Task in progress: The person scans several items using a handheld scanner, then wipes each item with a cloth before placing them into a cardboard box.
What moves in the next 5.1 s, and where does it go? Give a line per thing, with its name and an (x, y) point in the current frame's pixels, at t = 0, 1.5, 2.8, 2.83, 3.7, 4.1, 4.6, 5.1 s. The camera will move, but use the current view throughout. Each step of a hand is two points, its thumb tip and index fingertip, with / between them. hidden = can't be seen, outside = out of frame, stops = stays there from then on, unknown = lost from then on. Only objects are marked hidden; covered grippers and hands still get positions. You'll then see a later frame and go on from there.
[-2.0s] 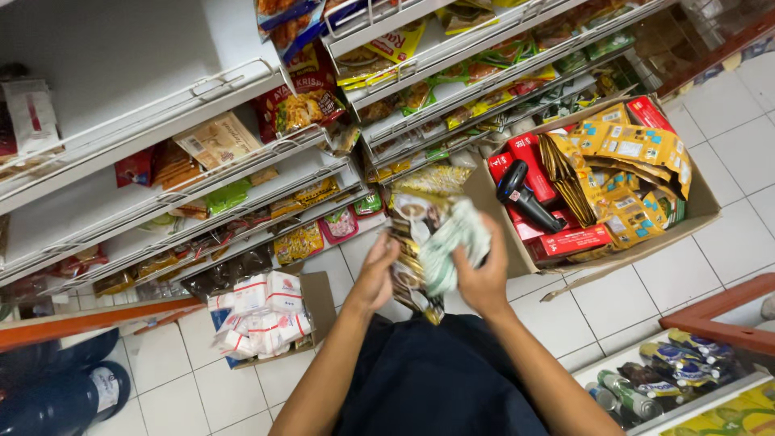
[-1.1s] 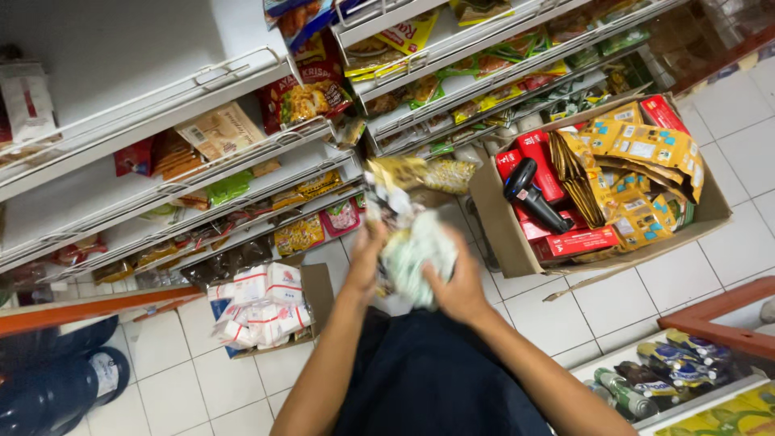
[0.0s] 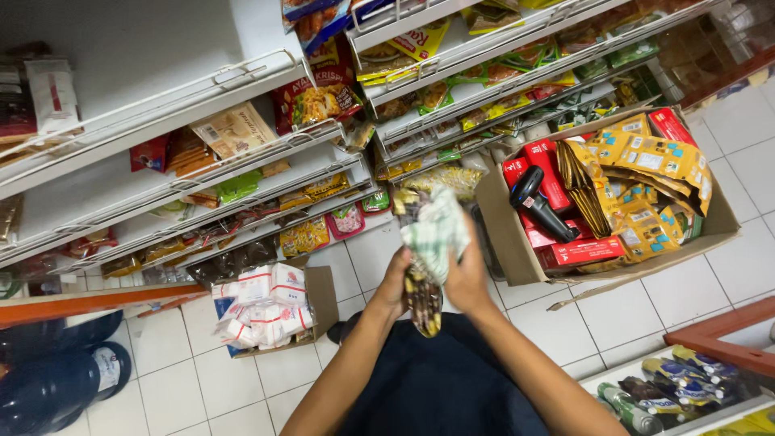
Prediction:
brown and gold ABC coffee sachet bundle: (420, 266) (485, 265) outside outside hidden hidden hidden hidden
green and white checked cloth: (436, 233) (564, 246) hidden hidden hidden hidden hidden hidden
left hand: (409, 243)/(432, 239) (465, 235)/(504, 252) outside outside unknown
right hand: (443, 242)/(452, 206) (547, 250)/(575, 246) (130, 296)/(79, 223) (115, 299)/(56, 227) unknown

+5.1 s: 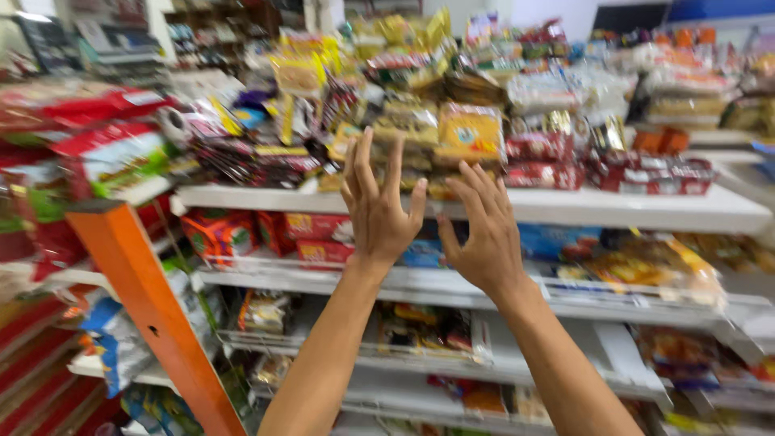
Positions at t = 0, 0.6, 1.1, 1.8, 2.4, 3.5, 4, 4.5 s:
left hand: (418, 181)/(398, 138) outside outside outside outside outside outside outside
right hand: (445, 218)/(451, 180) outside outside outside outside outside outside outside

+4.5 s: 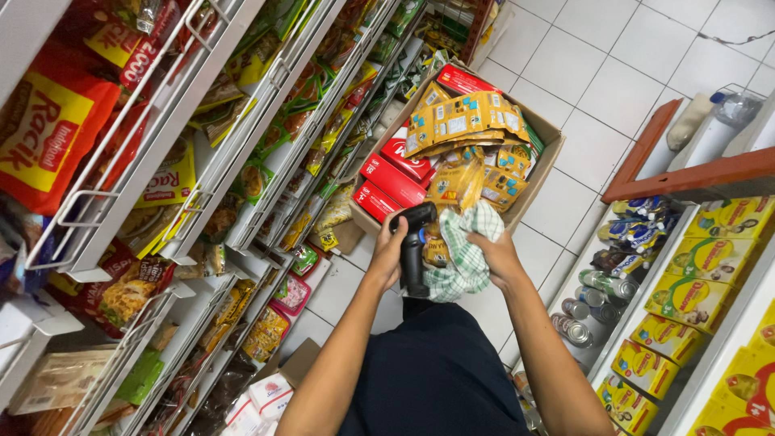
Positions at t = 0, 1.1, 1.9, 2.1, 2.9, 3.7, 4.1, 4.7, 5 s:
green and white checked cloth: (466, 248) (489, 282) (390, 285) (371, 312) (269, 375) outside outside outside outside
black handheld barcode scanner: (413, 245) (446, 195) stops
yellow TOP coffee sachet bundle: (452, 206) (470, 233) (355, 252) (352, 285) (303, 373) outside outside outside outside
left hand: (403, 215)/(410, 211) (439, 219)/(430, 207) (333, 262)/(371, 243) (327, 282)/(360, 259) (271, 360)/(300, 330) outside/(225, 435) outside outside/(259, 412) outside/(281, 410)
right hand: (465, 236)/(468, 210) (502, 267)/(495, 244) (372, 347)/(359, 298) (377, 348)/(340, 324) (286, 394)/(248, 378) outside outside outside outside

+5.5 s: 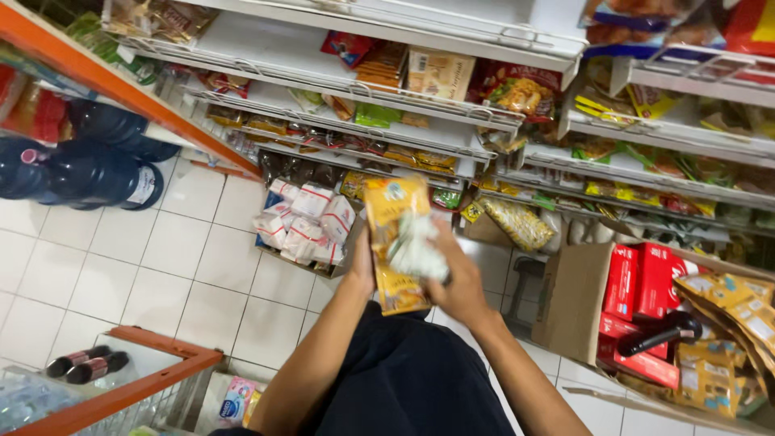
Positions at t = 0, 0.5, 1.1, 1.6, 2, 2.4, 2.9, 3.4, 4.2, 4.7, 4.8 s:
green and white checked cloth: (417, 248) (400, 239) (259, 202) (247, 212) (256, 201) (254, 190) (221, 113) (47, 2) outside outside outside
yellow TOP coffee sachet bundle: (397, 245) (349, 241) (243, 217) (201, 187) (191, 188) (197, 174) (39, 71) outside hidden hidden hidden
left hand: (369, 214)/(403, 211) (327, 218)/(354, 218) (239, 201)/(261, 194) (210, 194)/(219, 183) (175, 179)/(208, 171) (167, 156)/(214, 150) (30, 76)/(58, 50) outside outside outside outside
right hand: (430, 271)/(429, 232) (404, 246)/(410, 225) (267, 220)/(265, 191) (232, 249)/(212, 206) (259, 210)/(262, 180) (254, 209)/(253, 187) (231, 127)/(218, 85) outside outside outside outside

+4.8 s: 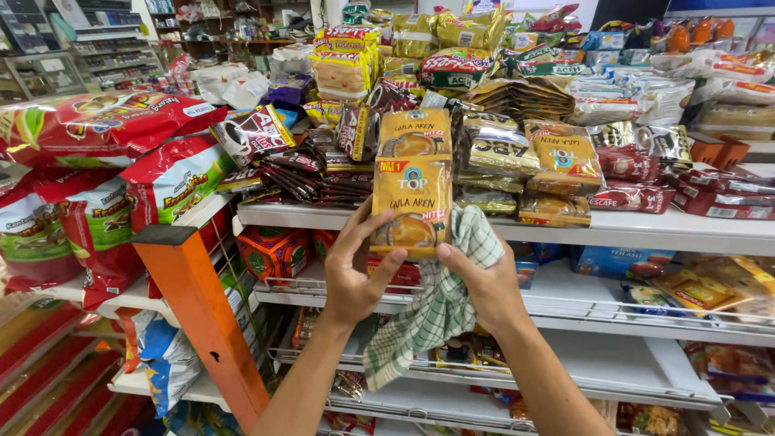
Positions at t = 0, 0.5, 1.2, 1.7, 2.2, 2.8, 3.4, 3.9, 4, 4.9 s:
green and white checked cloth: (444, 291) (524, 264) (577, 248) (565, 248) (619, 255) outside outside outside outside outside
yellow TOP coffee sachet bundle: (413, 184) (508, 136) (582, 120) (571, 121) (594, 114) hidden hidden hidden hidden hidden
left hand: (403, 251)/(392, 213) (494, 247)/(480, 196) (558, 149)/(544, 114) (551, 143)/(542, 117) (572, 209)/(570, 186) outside outside outside outside outside
right hand: (441, 246)/(446, 214) (538, 233)/(552, 208) (584, 197)/(619, 155) (560, 208)/(596, 153) (622, 229)/(666, 186) outside outside outside outside outside

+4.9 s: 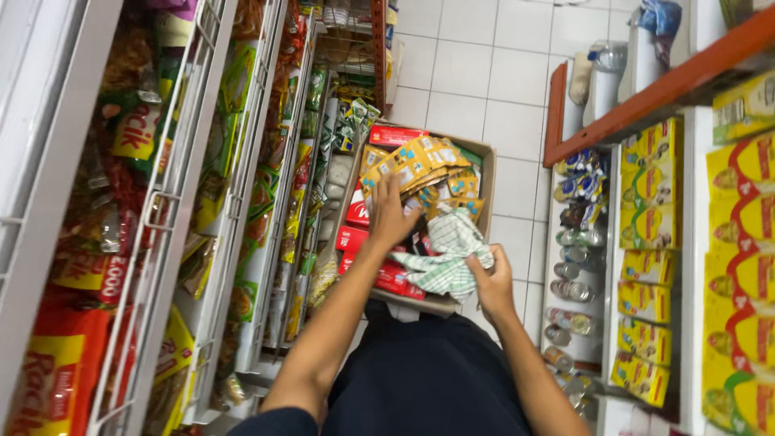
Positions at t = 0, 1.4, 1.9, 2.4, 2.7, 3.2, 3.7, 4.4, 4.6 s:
green and white checked cloth: (448, 254) (366, 230) (346, 292) (342, 376) (325, 404) (364, 410) (380, 326) (367, 318) (365, 338)
yellow TOP coffee sachet bundle: (415, 166) (363, 231) (322, 267) (331, 325) (321, 330) (337, 359) (336, 346) (343, 385) (344, 381)
left hand: (418, 207)/(401, 172) (345, 261)/(332, 242) (312, 307)/(302, 284) (305, 353)/(297, 326) (302, 366)/(292, 337) (286, 391)/(322, 352) (321, 385)/(303, 364) (321, 428)/(306, 401) (330, 411)/(314, 388)
right hand: (470, 257)/(476, 258) (376, 266)/(363, 230) (360, 301)/(330, 281) (363, 379)/(328, 374) (342, 410)/(310, 404) (354, 391)/(343, 339) (378, 320)/(367, 294) (370, 324)/(358, 305) (364, 339)/(352, 316)

